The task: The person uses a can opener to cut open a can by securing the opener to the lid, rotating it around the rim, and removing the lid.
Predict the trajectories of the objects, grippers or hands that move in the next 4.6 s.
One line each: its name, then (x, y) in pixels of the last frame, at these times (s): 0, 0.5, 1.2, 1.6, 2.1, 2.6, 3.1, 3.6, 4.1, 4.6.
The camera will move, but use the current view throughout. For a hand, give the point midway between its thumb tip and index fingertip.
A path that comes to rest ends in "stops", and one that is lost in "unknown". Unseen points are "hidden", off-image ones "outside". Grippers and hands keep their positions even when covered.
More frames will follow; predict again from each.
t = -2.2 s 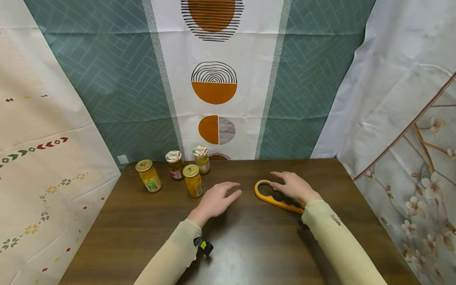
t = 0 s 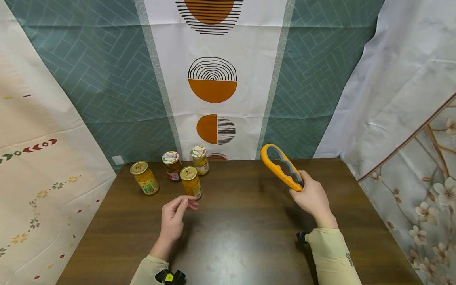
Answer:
orange and gray jar opener: (284, 169) (276, 165) (280, 164) (278, 165) (274, 167) (264, 174) (251, 187) (245, 190) stops
small glass jar of yellow fruit: (191, 184) (191, 184) (191, 183) (191, 182) (190, 183) (211, 187) (242, 204) stops
gold metal jar lid: (188, 173) (188, 173) (189, 172) (188, 173) (189, 173) (211, 178) (244, 194) stops
left hand: (189, 199) (167, 189) (187, 181) (192, 178) (194, 178) (216, 183) (247, 205) stops
right hand: (292, 183) (284, 179) (287, 178) (286, 179) (283, 180) (273, 185) (261, 193) (250, 199) (249, 200) (249, 204)

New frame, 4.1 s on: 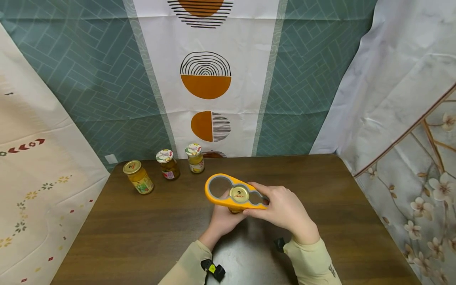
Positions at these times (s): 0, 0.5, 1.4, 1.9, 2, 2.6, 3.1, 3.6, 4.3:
orange and gray jar opener: (238, 194) (237, 195) (237, 205) (238, 205) (239, 204) (269, 185) (282, 180) (286, 179) (289, 178)
small glass jar of yellow fruit: (237, 204) (237, 206) (237, 216) (239, 217) (240, 217) (243, 205) (246, 192) (251, 178) (267, 168)
gold metal jar lid: (239, 194) (238, 196) (238, 205) (240, 206) (240, 205) (270, 186) (283, 181) (288, 180) (289, 179)
left hand: (246, 201) (244, 204) (242, 221) (243, 222) (244, 222) (250, 209) (250, 194) (257, 179) (268, 177)
right hand: (244, 199) (244, 202) (244, 212) (246, 213) (247, 211) (275, 195) (287, 192) (293, 191) (295, 190)

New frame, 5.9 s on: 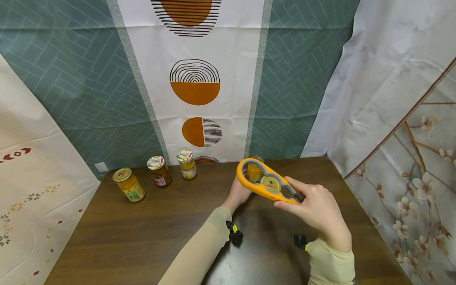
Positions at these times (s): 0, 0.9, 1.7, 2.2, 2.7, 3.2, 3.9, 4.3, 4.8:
orange and gray jar opener: (270, 184) (247, 193) (245, 197) (247, 191) (272, 169) (298, 157) (291, 164) stops
gold metal jar lid: (270, 184) (247, 194) (246, 197) (248, 195) (243, 194) (246, 193) (256, 199) stops
left hand: (251, 175) (238, 188) (241, 193) (244, 193) (240, 189) (242, 188) (255, 200) stops
right hand: (277, 194) (253, 201) (250, 204) (255, 198) (277, 179) (298, 170) (294, 176) stops

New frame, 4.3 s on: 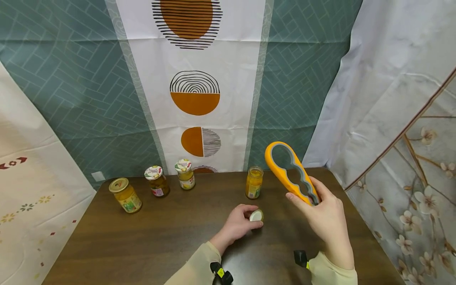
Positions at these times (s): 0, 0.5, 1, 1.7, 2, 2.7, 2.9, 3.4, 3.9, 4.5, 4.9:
orange and gray jar opener: (291, 174) (288, 173) (289, 174) (287, 174) (286, 174) (287, 174) (287, 174) (287, 175) (285, 176) (283, 177) (280, 178)
gold metal jar lid: (256, 216) (256, 212) (258, 209) stops
left hand: (258, 216) (257, 213) (259, 211) (258, 212) (258, 212) (258, 211) (258, 211) (259, 211) (259, 212) (234, 195) (205, 187)
right hand: (295, 186) (292, 186) (292, 187) (290, 187) (289, 187) (290, 187) (290, 187) (290, 188) (288, 189) (287, 189) (284, 190)

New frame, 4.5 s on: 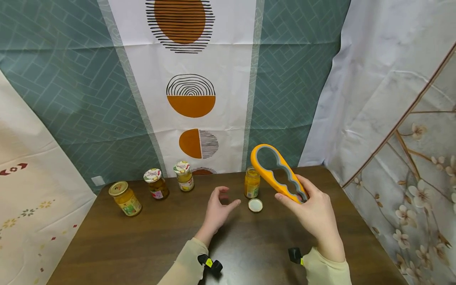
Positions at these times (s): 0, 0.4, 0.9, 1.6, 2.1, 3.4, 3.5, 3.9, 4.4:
orange and gray jar opener: (279, 175) (276, 176) (270, 179) (263, 186) (260, 189) (243, 206) stops
yellow jar with white patterned lid: (184, 177) (184, 177) (184, 177) (182, 174) (185, 177) (240, 213) stops
left hand: (232, 195) (203, 188) (181, 179) (185, 176) (187, 176) (244, 216) stops
right hand: (282, 187) (280, 188) (274, 192) (268, 198) (265, 201) (250, 213) (250, 214) (250, 210) (251, 207)

